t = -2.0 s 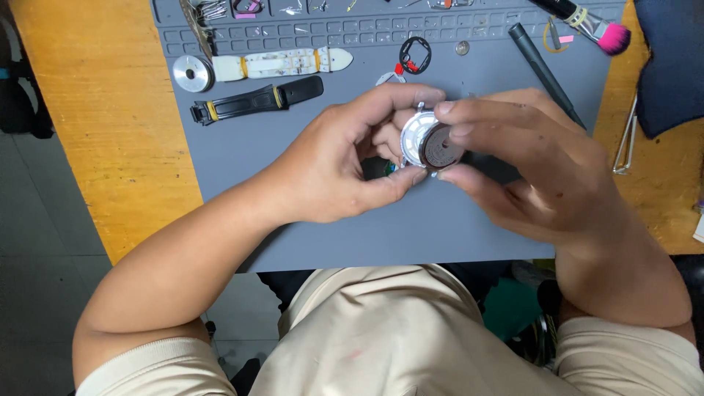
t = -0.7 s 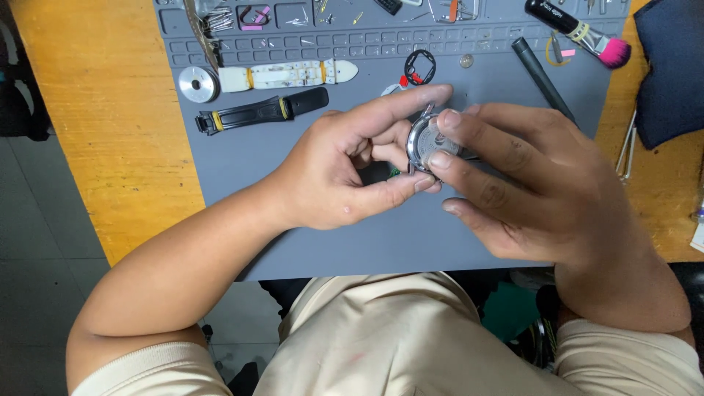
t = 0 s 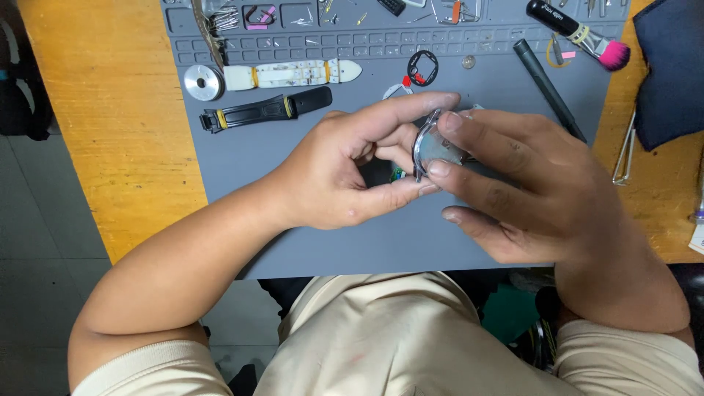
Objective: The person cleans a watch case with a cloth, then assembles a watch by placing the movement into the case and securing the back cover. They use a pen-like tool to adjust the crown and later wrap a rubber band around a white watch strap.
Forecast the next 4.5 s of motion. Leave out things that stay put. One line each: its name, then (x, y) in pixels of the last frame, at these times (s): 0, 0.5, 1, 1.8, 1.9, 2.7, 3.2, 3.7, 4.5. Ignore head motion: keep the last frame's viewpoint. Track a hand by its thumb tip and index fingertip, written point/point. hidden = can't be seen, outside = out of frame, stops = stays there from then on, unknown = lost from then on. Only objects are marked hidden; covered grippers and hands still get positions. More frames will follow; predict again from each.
silver watch case: (436, 146) (432, 144) (429, 142) (458, 174) (459, 175) (452, 165) (453, 166) (457, 170) (452, 178)
left hand: (431, 188)/(451, 98) (423, 177)/(430, 99) (428, 179)/(419, 107) (425, 176)/(460, 152) (426, 177)/(461, 153) (430, 172)/(440, 149) (435, 171)/(440, 146) (434, 170)/(452, 158) (431, 181)/(450, 162)
right hand: (452, 206)/(436, 172) (446, 195)/(429, 172) (474, 172)/(434, 169) (475, 194)/(489, 154) (476, 190)/(484, 162) (472, 166)/(468, 147) (472, 172)/(468, 148) (475, 176)/(467, 152) (466, 184)/(463, 159)

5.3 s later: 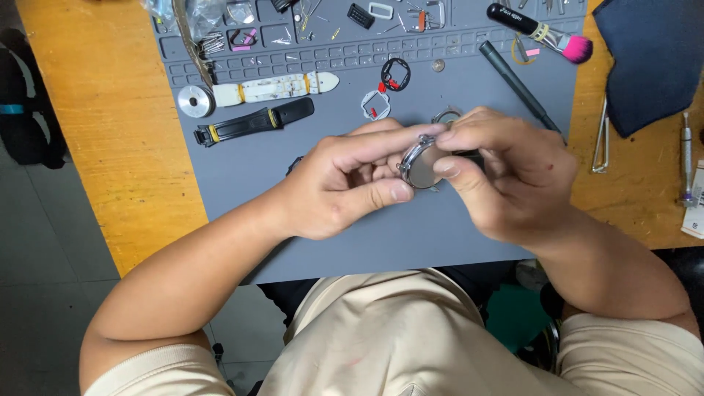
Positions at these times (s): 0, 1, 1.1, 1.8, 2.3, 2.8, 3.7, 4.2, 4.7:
silver watch case: (421, 162) (388, 143) (388, 146) (397, 139) (385, 126) (395, 126) (393, 127) (391, 129) (385, 138)
round metal watch back cover: (426, 165) (399, 141) (397, 142) (402, 139) (392, 124) (400, 124) (400, 127) (397, 132) (394, 136)
left hand: (410, 191)/(432, 127) (390, 170)/(383, 105) (390, 168)/(382, 108) (384, 163)/(403, 102) (387, 154)/(391, 88) (392, 157)/(395, 92) (384, 154)/(393, 87) (404, 162)/(393, 91) (371, 150)/(411, 115)
right hand: (441, 157)/(449, 143) (408, 258)/(401, 165) (413, 268)/(401, 164) (437, 226)/(431, 133) (417, 234)/(404, 145) (440, 225)/(429, 126) (436, 247)/(422, 136) (422, 257)/(403, 136) (417, 256)/(398, 155)

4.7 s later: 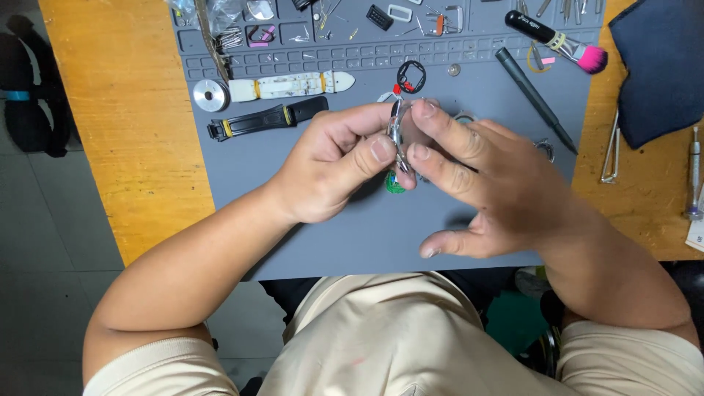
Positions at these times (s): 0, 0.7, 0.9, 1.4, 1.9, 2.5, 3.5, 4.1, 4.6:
silver watch case: (400, 137) (405, 142) (422, 133) (437, 164) (422, 140) (433, 131) (403, 153) (405, 143) (396, 158)
round metal watch back cover: (409, 136) (422, 135) (426, 135) (437, 171) (421, 144) (435, 131) (406, 154) (410, 147) (403, 159)
left hand: (388, 148)/(427, 116) (409, 168)/(404, 101) (411, 167)/(426, 100) (407, 169)/(430, 147) (408, 151)/(416, 123) (415, 172)/(426, 95) (380, 139)/(403, 176) (386, 158)/(429, 118) (382, 185)/(409, 111)
right hand: (425, 256)/(412, 155) (431, 254)/(421, 157) (439, 178)/(452, 121) (453, 167)/(455, 144) (430, 167)/(457, 115) (451, 145)/(456, 102) (408, 231)/(403, 182) (408, 207)/(394, 171) (424, 216)/(400, 184)

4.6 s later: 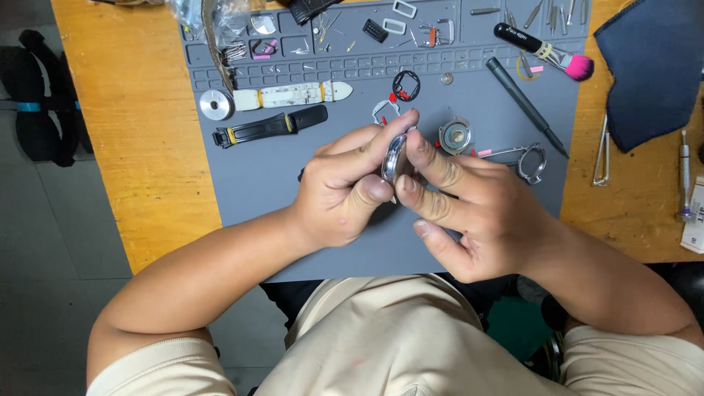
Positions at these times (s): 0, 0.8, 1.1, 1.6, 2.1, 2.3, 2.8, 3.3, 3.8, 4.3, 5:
silver watch case: (395, 161) (426, 153) (428, 158) (397, 140) (392, 143) (409, 154) (408, 166) (405, 170) (401, 180) (402, 193) (408, 177)
round metal watch back cover: (401, 162) hidden hidden (398, 145) (390, 148) (409, 159) (407, 169) (405, 172) (402, 181) (402, 194) (408, 179)
dark pen-like tool: (528, 107) (528, 107) (528, 107) (528, 107) (532, 96) (543, 65) (547, 103) (532, 115) (524, 121) (530, 114) (547, 114)
left hand: (382, 185)/(407, 117) (408, 173)/(424, 131) (410, 173)/(427, 145) (400, 145)/(395, 142) (398, 150)/(401, 135) (414, 160)/(421, 149) (431, 189)/(424, 161) (428, 197)/(424, 155) (426, 198)/(419, 162) (424, 213)/(422, 172) (427, 205)/(426, 150)
right hand: (423, 217)/(400, 185) (433, 149)/(437, 133) (428, 166)/(441, 138) (571, 66)/(571, 67) (519, 112)/(536, 96) (537, 95)/(545, 85) (537, 119)/(541, 107) (530, 128)/(532, 113) (507, 137)/(521, 119) (497, 138)/(506, 123) (524, 130)/(536, 111)

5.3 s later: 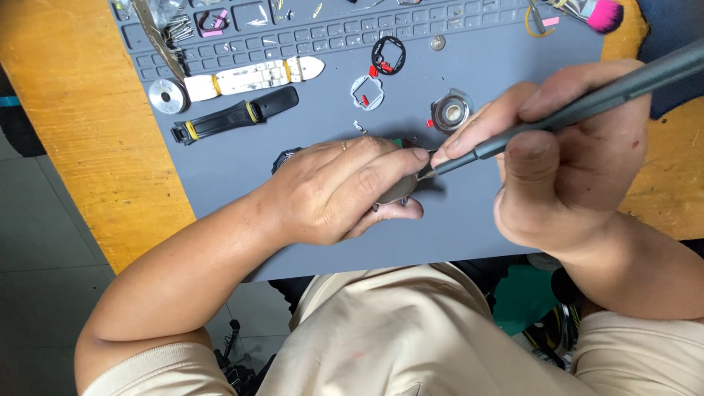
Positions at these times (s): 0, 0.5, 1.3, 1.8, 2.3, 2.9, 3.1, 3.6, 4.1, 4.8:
silver watch case: (396, 186) (400, 193) (387, 135) (379, 120) (379, 110) (382, 111) (381, 110) hidden hidden hidden
dark pen-like tool: (570, 114) (570, 109) (553, 123) (521, 128) (530, 118) (515, 129) (505, 134) (498, 132) (488, 139) (483, 134)
left hand: (420, 208)/(415, 155) (420, 215)/(420, 163) (382, 138)/(407, 125) (378, 127)/(386, 108) (385, 112)/(390, 90) (388, 114)/(394, 96) (389, 114)/(393, 95) (387, 138)/(397, 93) (389, 135)/(399, 96) (391, 140)/(401, 101)
right hand: (523, 135)/(542, 106) (517, 139)/(534, 109) (482, 135)/(503, 108) (461, 124)/(489, 110) (472, 115)/(495, 95) (460, 116)/(460, 112) (454, 121)/(454, 117) (450, 117)/(446, 118) (441, 120)/(437, 121) (432, 119)/(432, 116)

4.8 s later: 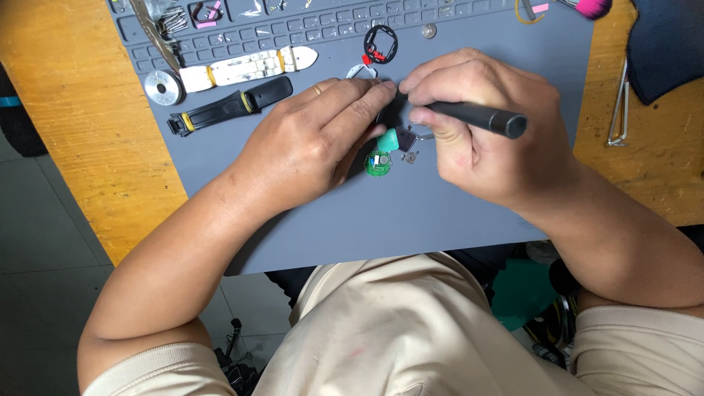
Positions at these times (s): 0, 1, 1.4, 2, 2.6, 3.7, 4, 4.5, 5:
silver watch case: hidden hidden (394, 109) (412, 125) (330, 123) (371, 141) (338, 118) (311, 130) (326, 156)
dark pen-like tool: (468, 112) (483, 93) (545, 37) (528, 43) stops
left hand: (382, 126)/(391, 86) (385, 123)/(394, 89) (375, 121)/(385, 111) (398, 137)/(405, 108) (327, 130)/(324, 123) (339, 178)/(382, 148) (341, 136)/(346, 80) (308, 132)/(311, 73) (321, 161)/(343, 119)
right hand: (419, 101)/(420, 99) (437, 95)/(438, 88) (527, 39)/(553, 28) (416, 126)/(423, 110) (425, 106)/(439, 48) (420, 124)/(420, 81) (478, 135)/(472, 110) (380, 253)/(383, 222) (360, 246)/(375, 219)

